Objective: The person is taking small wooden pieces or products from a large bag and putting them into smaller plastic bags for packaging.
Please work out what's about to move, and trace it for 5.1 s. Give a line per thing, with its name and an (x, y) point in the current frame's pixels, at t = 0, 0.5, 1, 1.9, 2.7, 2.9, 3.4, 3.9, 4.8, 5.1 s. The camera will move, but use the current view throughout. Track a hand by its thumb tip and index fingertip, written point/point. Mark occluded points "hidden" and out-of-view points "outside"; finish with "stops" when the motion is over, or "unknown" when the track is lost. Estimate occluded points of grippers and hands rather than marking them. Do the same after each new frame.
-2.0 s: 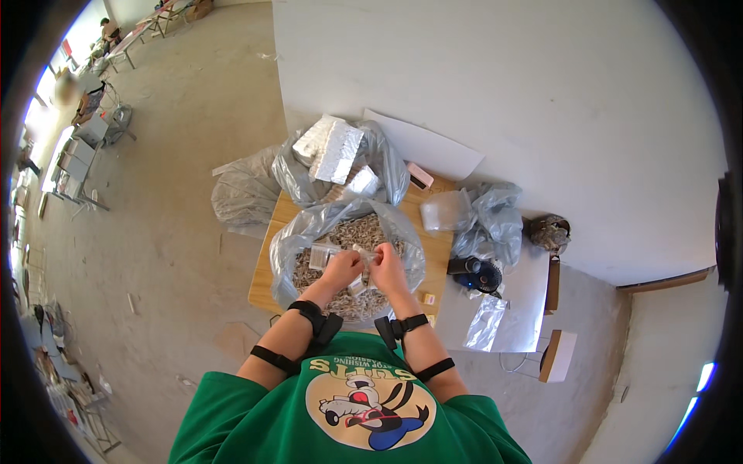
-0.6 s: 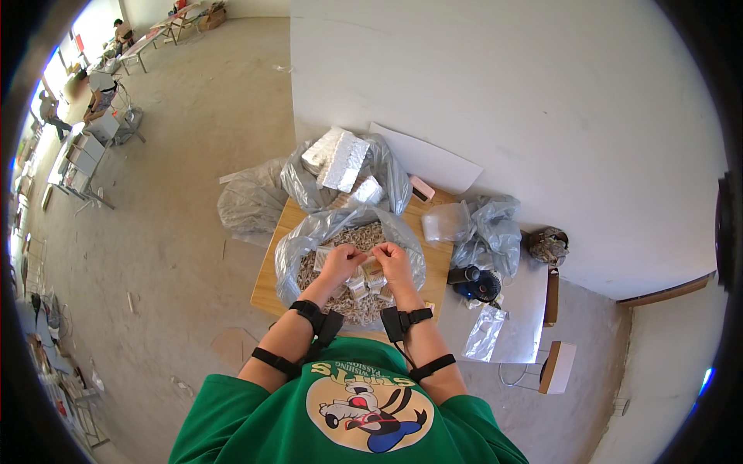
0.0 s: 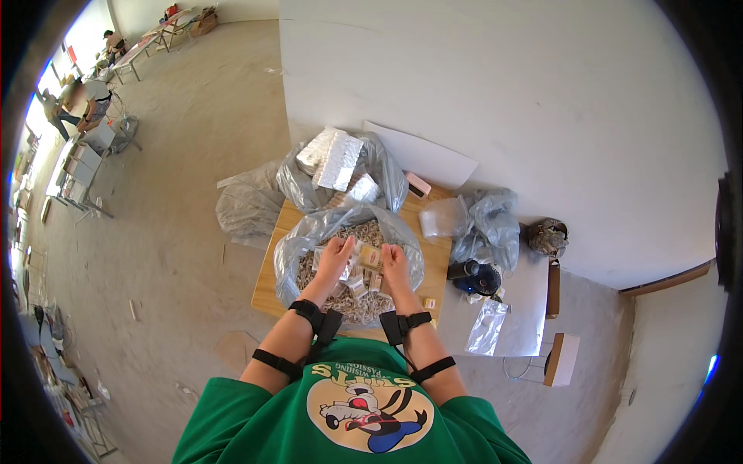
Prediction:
small clear plastic bag: (365, 254) (368, 257) (360, 256) (353, 253) (360, 262) (363, 262) (381, 298) (406, 309) (399, 317) (399, 317)
bundle of wooden cotton swabs: (369, 255) (371, 257) (364, 257) (367, 255) (374, 272) (383, 274) hidden hidden hidden hidden
small yellow label: (369, 255) (372, 258) (364, 257) hidden hidden (382, 271) (424, 334) (419, 332) (429, 325) (429, 325)
left hand: (350, 244)/(345, 247) (350, 247)/(347, 249) (348, 245)/(344, 246) (351, 248)/(339, 240) (360, 251)/(351, 248) (357, 253)/(353, 255) (376, 287)/(377, 289) (404, 321)/(405, 325) (369, 284)/(365, 268) (366, 283)/(367, 277)
right hand: (385, 245)/(382, 253) (386, 248)/(381, 254) (378, 245)/(374, 253) (383, 240)/(384, 249) (379, 256)/(374, 259) (385, 273)/(385, 265) (427, 338)/(429, 337) (426, 332)/(430, 332) (426, 329)/(427, 329) (426, 319)/(427, 321)

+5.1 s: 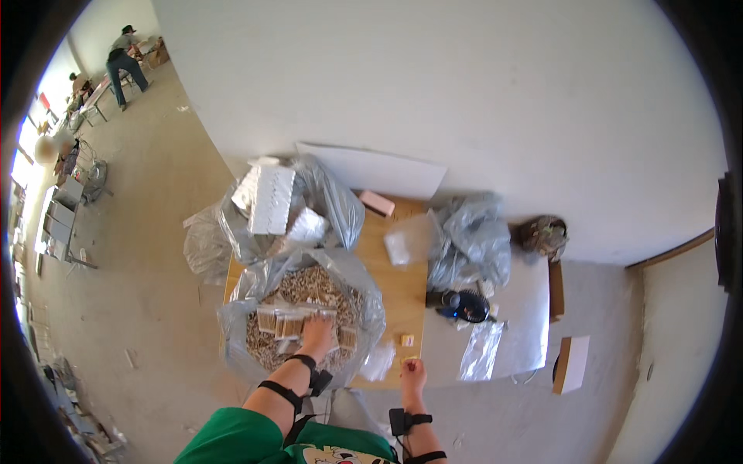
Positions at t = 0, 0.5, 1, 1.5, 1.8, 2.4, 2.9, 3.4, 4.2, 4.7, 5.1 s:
small clear plastic bag: (324, 318) (322, 320) (299, 313) (305, 309) (305, 311) (309, 324) (318, 305) (306, 309) (308, 308) (306, 316) (310, 321)
bundle of wooden cotton swabs: hidden (322, 323) (300, 317) (305, 313) (305, 315) (309, 326) (320, 306) (309, 312) (310, 309) (311, 317) (313, 323)
left hand: (330, 332)/(330, 324) (318, 317)/(317, 316) (297, 314)/(298, 322) (307, 319)/(304, 319) (305, 321)/(298, 322) (305, 327)/(297, 326) (300, 308)/(300, 301) (303, 312)/(299, 309) (287, 293)/(284, 298) (285, 295)/(287, 311) (293, 307)/(287, 312)
right hand: (405, 362)/(407, 365) (334, 321)/(340, 316) (308, 314)/(314, 302) (310, 322)/(310, 311) (313, 320)/(316, 313) (318, 318)/(319, 312) (334, 310)/(329, 303) (319, 301)/(318, 302) (332, 299)/(329, 306) (332, 303)/(336, 306) (329, 305)/(324, 317)

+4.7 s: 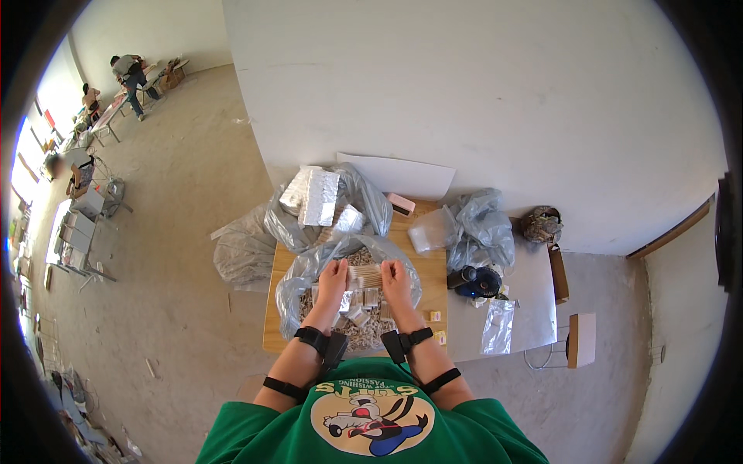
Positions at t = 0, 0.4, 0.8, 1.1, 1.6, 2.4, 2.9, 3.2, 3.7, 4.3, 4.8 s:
small clear plastic bag: (363, 276) (367, 280) (367, 279) (359, 279) (350, 277) (314, 276) (327, 281) (349, 291) (412, 345) (403, 331) (408, 330)
small yellow label: hidden hidden hidden hidden hidden hidden (380, 274) (419, 299) (438, 342) stops
left hand: (346, 260)/(347, 274) (355, 266)/(349, 272) (356, 266)/(349, 271) (342, 264)/(336, 270) (332, 260)/(332, 271) (299, 271)/(298, 279) (310, 274)/(308, 283) (336, 284)/(331, 293) (403, 335)/(402, 339) (395, 334)/(392, 337) (355, 317)/(352, 304)
right hand: (384, 262)/(386, 266) (380, 267)/(376, 278) (381, 262)/(381, 270) (389, 264)/(387, 274) (383, 268)/(380, 277) (376, 274)/(373, 270) (383, 276)/(384, 275) (421, 300)/(424, 302) (439, 348)/(440, 351) (401, 342)/(402, 338) (402, 338)/(403, 333)

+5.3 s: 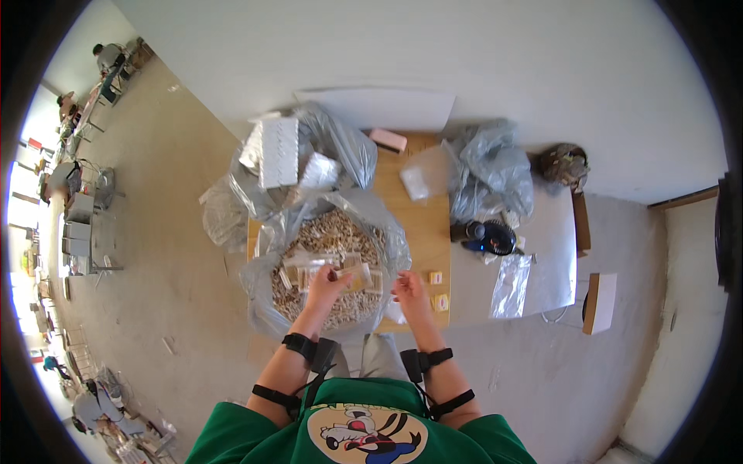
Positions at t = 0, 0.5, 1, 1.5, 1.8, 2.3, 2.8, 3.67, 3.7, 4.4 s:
small clear plastic bag: (354, 276) (339, 257) (314, 260) (315, 259) (313, 253) (318, 256) (326, 266) (317, 259) stops
bundle of wooden cotton swabs: (358, 276) (342, 259) (314, 265) (315, 262) (313, 258) (317, 260) (326, 270) (320, 264) stops
left hand: (350, 275)/(340, 274) (320, 266)/(321, 271) (314, 260)/(313, 266) (315, 265)/(312, 270) (317, 267)/(312, 269) (319, 268)/(314, 269) (319, 271)/(312, 272) (321, 266)/(310, 258) (322, 266)/(311, 258) (297, 245)/(291, 251)
right hand: (398, 283)/(399, 276) (352, 252)/(353, 245) (317, 271)/(317, 255) (314, 274)/(316, 254) (316, 271)/(323, 254) (327, 265)/(336, 250) (333, 260)/(334, 252) (323, 252)/(324, 250) (323, 251)/(324, 250) (338, 240)/(336, 243)

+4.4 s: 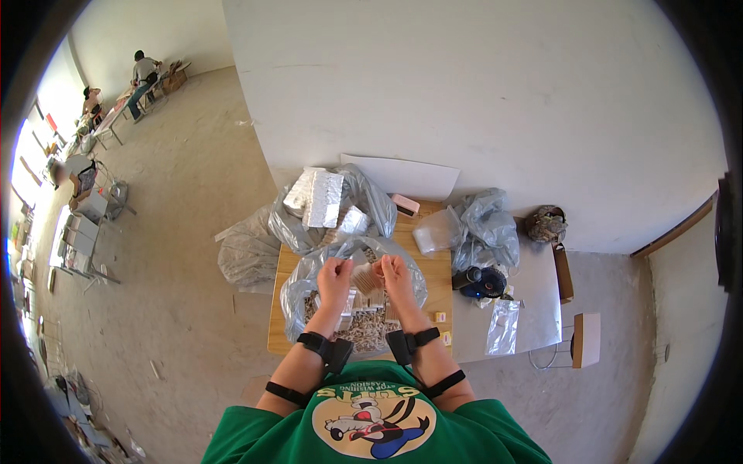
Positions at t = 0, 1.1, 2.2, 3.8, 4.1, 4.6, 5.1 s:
small clear plastic bag: (365, 277) (353, 284) (355, 286) (410, 342) (410, 342) (410, 342) hidden
small yellow label: hidden hidden (397, 305) (445, 338) stops
small clear plastic bag: hidden hidden hidden (377, 297) (374, 297) (381, 298) (363, 286)
bundle of wooden cotton swabs: hidden hidden hidden (377, 297) (375, 298) (383, 301) (364, 289)
left hand: (350, 263)/(344, 268) (339, 270)/(333, 279) (344, 275)/(342, 285) (397, 318)/(393, 317) (378, 302)/(367, 290) (380, 300)/(374, 301) (361, 278)/(364, 292)
right hand: (384, 259)/(379, 264) (380, 272)/(379, 282) (409, 305)/(405, 300) (428, 349)/(429, 350) (430, 345)/(431, 345) (412, 298)/(411, 295) (368, 287)/(370, 285)

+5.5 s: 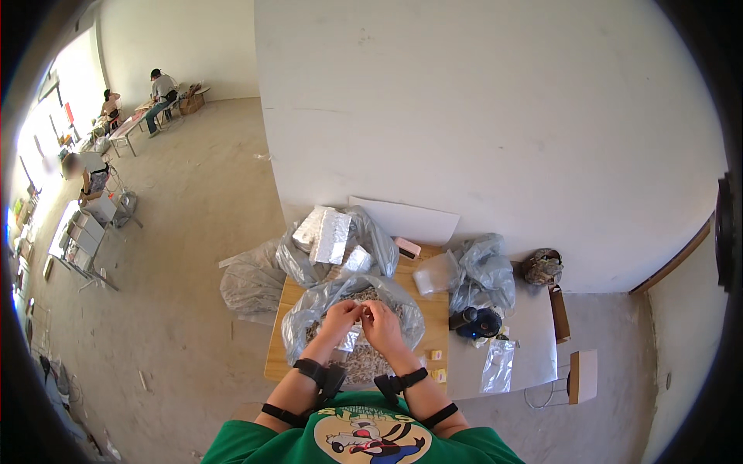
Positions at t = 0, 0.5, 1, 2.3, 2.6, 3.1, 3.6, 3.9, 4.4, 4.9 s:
small clear plastic bag: (361, 310) (361, 301) (361, 307) (367, 307) (368, 304) (359, 307) (350, 303) (360, 312) (367, 328) (417, 369)
bundle of wooden cotton swabs: (364, 313) (361, 303) (363, 310) (371, 311) (372, 307) (377, 310) (380, 311) (369, 328) hidden hidden
small yellow label: hidden hidden hidden hidden hidden hidden hidden hidden (414, 348) (439, 384)
left hand: (360, 307)/(361, 314) (365, 312)/(359, 313) (364, 317)/(360, 317) (357, 298)/(354, 299) (352, 292)/(347, 296) (344, 292)/(339, 299) (337, 290)/(331, 296) (354, 299)/(347, 303) (354, 317)/(356, 323) (410, 382)/(413, 386)
right hand: (365, 315)/(366, 306) (371, 313)/(371, 305) (376, 310)/(378, 303) (385, 294)/(381, 297) (384, 296)/(383, 302) (391, 298)/(386, 308) (396, 303)/(396, 307) (382, 308)/(368, 314) (420, 346)/(416, 344) (442, 385)/(447, 386)

